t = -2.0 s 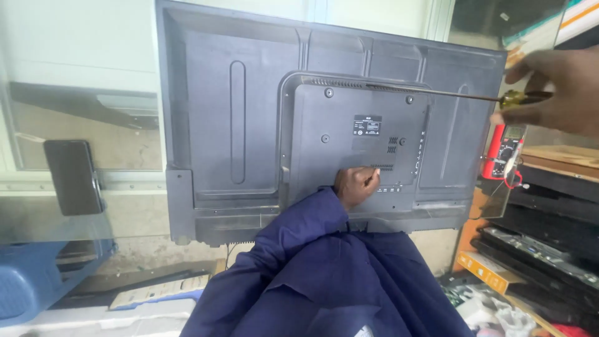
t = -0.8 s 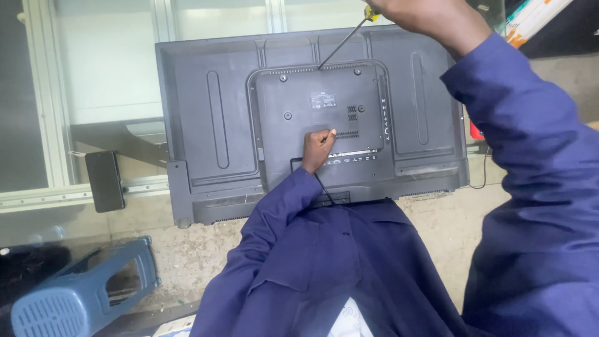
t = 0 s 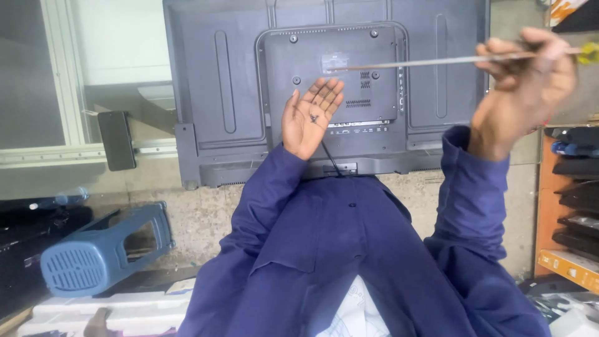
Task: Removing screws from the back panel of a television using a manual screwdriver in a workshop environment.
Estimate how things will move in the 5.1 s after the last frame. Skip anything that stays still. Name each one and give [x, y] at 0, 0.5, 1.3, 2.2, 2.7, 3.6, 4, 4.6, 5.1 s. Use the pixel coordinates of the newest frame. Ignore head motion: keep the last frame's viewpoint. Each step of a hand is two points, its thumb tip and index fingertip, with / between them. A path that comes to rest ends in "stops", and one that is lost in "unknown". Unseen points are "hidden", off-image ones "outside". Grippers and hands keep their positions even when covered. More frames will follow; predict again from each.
long screwdriver with yellow and black handle: [533, 55] [519, 168] [485, 190] [499, 199] [558, 157] [539, 103] [515, 88] [487, 98] [470, 95]
handful of small black screws: [314, 117] [333, 130] hidden hidden hidden hidden hidden hidden hidden
small black screw: hidden hidden hidden [342, 141] [398, 114] [421, 95] [421, 95] [414, 99] [430, 95]
left hand: [298, 90]/[323, 80] [317, 95]/[358, 87] [328, 133]/[336, 130] [340, 138]/[344, 139] [356, 133]/[363, 130] [349, 133]/[353, 146] [349, 134]/[353, 147] [383, 120]/[384, 135] [445, 102]/[432, 103]
right hand: [551, 44]/[522, 35] [545, 172]/[524, 159] [507, 193]/[490, 182] [512, 196]/[495, 189] [515, 143]/[517, 147] [493, 98]/[495, 96] [478, 89]/[473, 90] [447, 89]/[461, 103] [455, 108]/[456, 73]

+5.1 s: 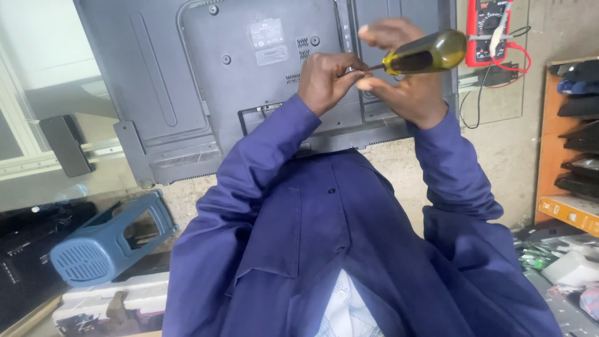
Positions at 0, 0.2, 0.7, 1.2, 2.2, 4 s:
long screwdriver with yellow and black handle: [393, 64] [400, 65] [407, 78] [393, 62] [394, 49] [415, 101]
small black screw: [339, 72] [340, 72] [341, 69] [322, 69] [322, 73] [294, 86]
left hand: [370, 74]/[364, 74] [367, 69]/[353, 81] [303, 128]/[310, 132] [251, 145]/[251, 143] [265, 149]/[266, 144] [201, 122]/[224, 107]
right hand: [366, 86]/[368, 40] [489, 78]/[391, 35] [458, 81]/[392, 88] [455, 67]/[416, 62] [467, 46]/[432, 38] [475, 118]/[470, 112]

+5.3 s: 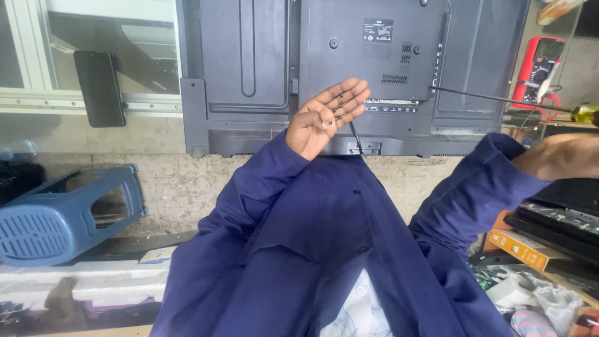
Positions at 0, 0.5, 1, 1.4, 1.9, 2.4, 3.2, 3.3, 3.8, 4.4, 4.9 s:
long screwdriver with yellow and black handle: hidden [558, 104] [564, 182] [533, 169] [534, 171] [531, 163] [507, 59] [485, 25] outside outside outside
small black screw: hidden hidden hidden hidden [347, 108] [347, 110] [311, 42] [300, 25] outside outside outside
left hand: [329, 130]/[354, 82] [341, 127]/[358, 85] [339, 131]/[359, 84] [340, 130]/[361, 87] [346, 113]/[352, 102] [345, 111]/[347, 108] [328, 91]/[312, 113] [331, 96]/[314, 118] stops

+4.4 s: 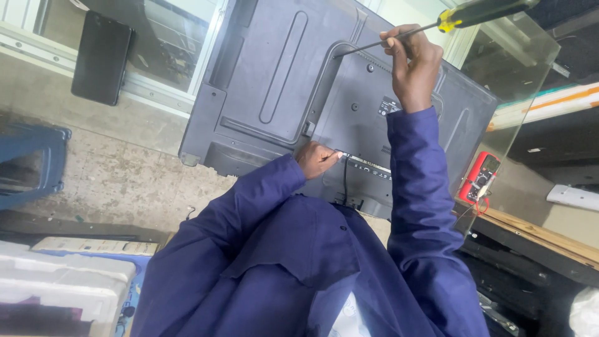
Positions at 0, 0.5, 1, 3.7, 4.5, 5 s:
long screwdriver with yellow and black handle: [432, 26] [434, 28] [430, 20] [429, 24] [415, 23] [421, 28]
left hand: [340, 154]/[319, 161] [340, 152]/[319, 160] [347, 120]/[323, 131] [300, 105]/[284, 122] stops
right hand: [391, 33]/[389, 35] [389, 21]/[411, 61] [388, 26]/[397, 46] outside [498, 0]/outside [506, 2]/[471, 3]

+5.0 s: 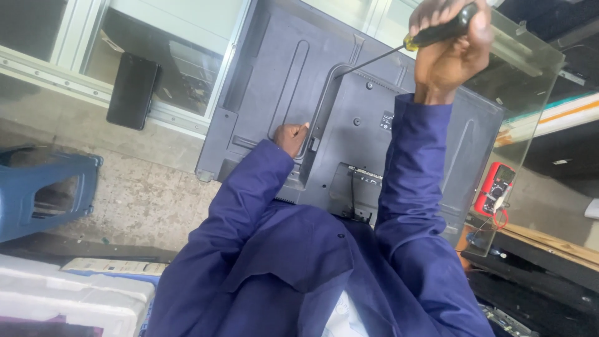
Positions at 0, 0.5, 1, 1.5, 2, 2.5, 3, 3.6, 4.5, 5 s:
small black screw: [336, 77] [335, 77] [337, 76] [339, 76] [346, 76] [351, 77] [349, 78] [351, 77] hidden hidden
right hand: [473, 19]/[445, 21] [468, 18]/[441, 17] [472, 33]/[435, 50] [467, 40]/[429, 44] [456, 8]/[426, 15] [449, 28]/[416, 26] [451, 13]/[427, 16] [460, 13]/[446, 29] unknown

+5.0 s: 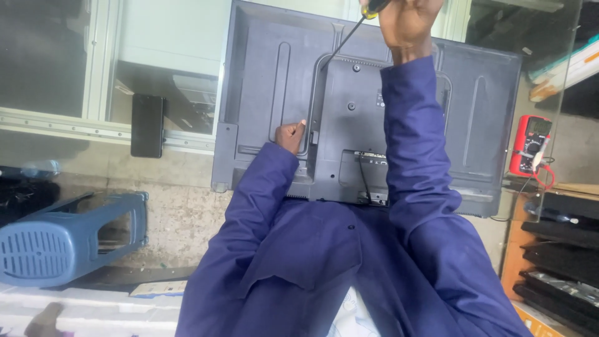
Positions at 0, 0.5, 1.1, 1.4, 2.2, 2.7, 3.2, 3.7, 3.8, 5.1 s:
long screwdriver with yellow and black handle: hidden hidden [489, 96] [482, 171] [489, 205] [489, 214] [507, 248] [511, 256] [515, 252] [532, 237]
handful of small black screws: hidden hidden [302, 137] [316, 143] hidden hidden hidden hidden hidden hidden
small black screw: hidden hidden hidden hidden [338, 156] [343, 164] [351, 176] [354, 172] [357, 170] [455, 177]
left hand: [303, 122]/[296, 140] [289, 113]/[295, 127] [291, 114]/[320, 103] [303, 115]/[338, 107] [334, 153]/[344, 156] [340, 164]/[344, 164] [351, 173]/[354, 175] [353, 167]/[357, 171] [355, 167]/[359, 170] [366, 165]/[370, 176]

